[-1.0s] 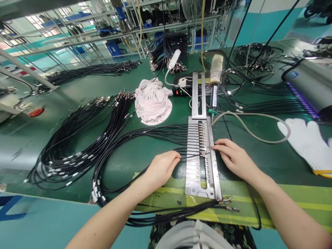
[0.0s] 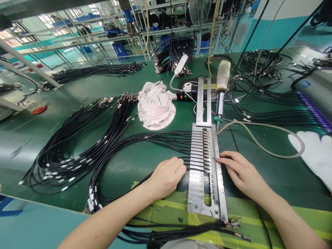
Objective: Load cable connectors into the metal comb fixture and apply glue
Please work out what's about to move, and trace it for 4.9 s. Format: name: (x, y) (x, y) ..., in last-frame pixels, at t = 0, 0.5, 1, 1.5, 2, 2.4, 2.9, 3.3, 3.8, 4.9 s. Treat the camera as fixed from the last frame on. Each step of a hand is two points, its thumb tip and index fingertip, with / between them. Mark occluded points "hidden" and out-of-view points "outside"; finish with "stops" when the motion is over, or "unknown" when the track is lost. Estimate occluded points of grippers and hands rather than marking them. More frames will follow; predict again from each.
black cable with metal connector: hidden hidden hidden hidden hidden (195, 232) (185, 173) (184, 176) (186, 174) (192, 174)
left hand: (178, 168)/(181, 174) (180, 168)/(183, 173) (181, 169)/(189, 170) (188, 175)/(188, 173) (197, 209)/(191, 201) (190, 232)/(187, 233) (175, 171)/(175, 173) (173, 172)/(170, 178) (177, 169)/(169, 178) (184, 183)/(193, 173)
right hand: (229, 164)/(218, 160) (227, 170)/(212, 168) (217, 170)/(211, 176) (218, 173)/(202, 173) (221, 171)/(204, 169) (226, 171)/(213, 167) (229, 167)/(217, 164) (227, 167)/(215, 163) (228, 169)/(215, 164) (216, 179)/(203, 176)

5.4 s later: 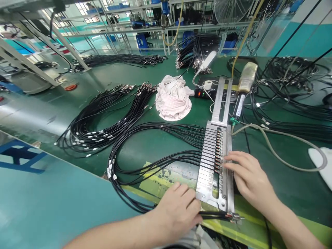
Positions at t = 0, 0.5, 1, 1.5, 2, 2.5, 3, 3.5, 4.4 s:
black cable with metal connector: (202, 213) (200, 196) (198, 175) (199, 173) (202, 171) (202, 170) (203, 168) (200, 170) (200, 170)
black cable with metal connector: hidden hidden hidden hidden hidden hidden hidden (205, 217) (197, 175)
black cable with metal connector: hidden hidden hidden hidden hidden hidden hidden (205, 219) (196, 191)
left hand: (203, 214)/(197, 205) (190, 197)/(194, 199) (190, 171)/(191, 175) (192, 174)/(193, 175) (195, 169)/(195, 173) (196, 172)/(203, 169) (200, 174)/(202, 171) (195, 216)/(196, 219) (190, 171)/(189, 177)
right hand: (235, 169)/(222, 167) (243, 171)/(231, 170) (245, 171)/(232, 170) (236, 173)/(227, 172) (235, 174)/(223, 169) (227, 178)/(212, 175) (220, 178)/(209, 174) (237, 177)/(225, 168) (240, 178)/(230, 170)

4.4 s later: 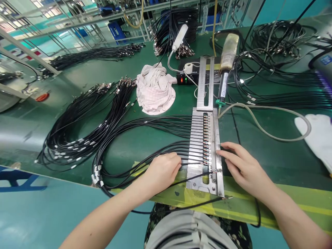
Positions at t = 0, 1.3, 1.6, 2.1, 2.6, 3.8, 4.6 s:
black cable with metal connector: (186, 180) (186, 180) (186, 180) (189, 180) (183, 170) (186, 166) (189, 166)
left hand: (179, 162)/(178, 168) (181, 164)/(189, 163) (183, 168)/(191, 161) (184, 177)/(182, 175) (164, 165)/(169, 170) (175, 165)/(181, 164) (183, 173)/(187, 168)
right hand: (228, 160)/(217, 153) (216, 172)/(201, 167) (212, 168)/(200, 166) (219, 165)/(203, 165) (232, 159)/(218, 157) (218, 171)/(201, 168) (210, 172)/(199, 171)

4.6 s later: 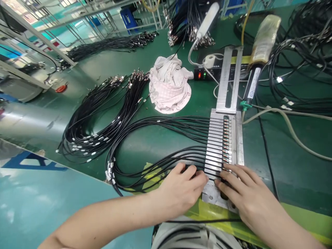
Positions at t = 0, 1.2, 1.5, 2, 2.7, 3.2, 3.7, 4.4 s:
black cable with metal connector: (207, 221) (200, 188) (200, 186) (200, 179) (200, 185) (204, 182) (209, 192) hidden
left hand: (199, 185)/(203, 179) (181, 178)/(184, 180) (182, 176)/(180, 182) (182, 175)/(179, 183) (184, 185)/(183, 188) (189, 185)/(207, 180) (208, 200)/(209, 190) unknown
right hand: (231, 188)/(217, 184) (267, 205)/(248, 192) (263, 201)/(243, 190) (262, 198)/(242, 189) (248, 196)/(222, 188) (226, 203)/(215, 192) (235, 169)/(220, 172) (233, 86)/(237, 82)

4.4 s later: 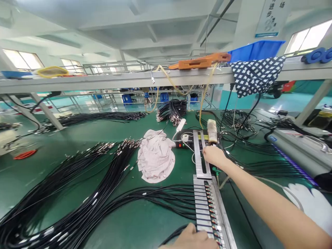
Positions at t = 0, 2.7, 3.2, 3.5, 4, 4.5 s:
black glue syringe with green cap: (214, 154) hidden outside outside (279, 197) (242, 189)
plastic-wrapped brown block: (212, 131) (205, 177) (212, 158) stops

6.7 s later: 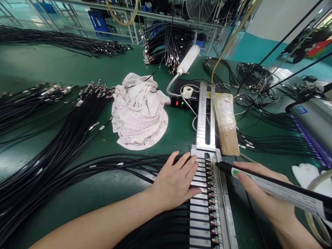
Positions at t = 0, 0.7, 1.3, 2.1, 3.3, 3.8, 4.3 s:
black glue syringe with green cap: (278, 189) (277, 191) (278, 192) (288, 198) (271, 190) (275, 194) (281, 197)
right hand: (238, 171)/(235, 165) (238, 172)/(235, 165) (238, 172)/(234, 166) (254, 180)/(248, 174) (240, 175)/(235, 169) (240, 176)/(236, 170) (246, 176)/(241, 170)

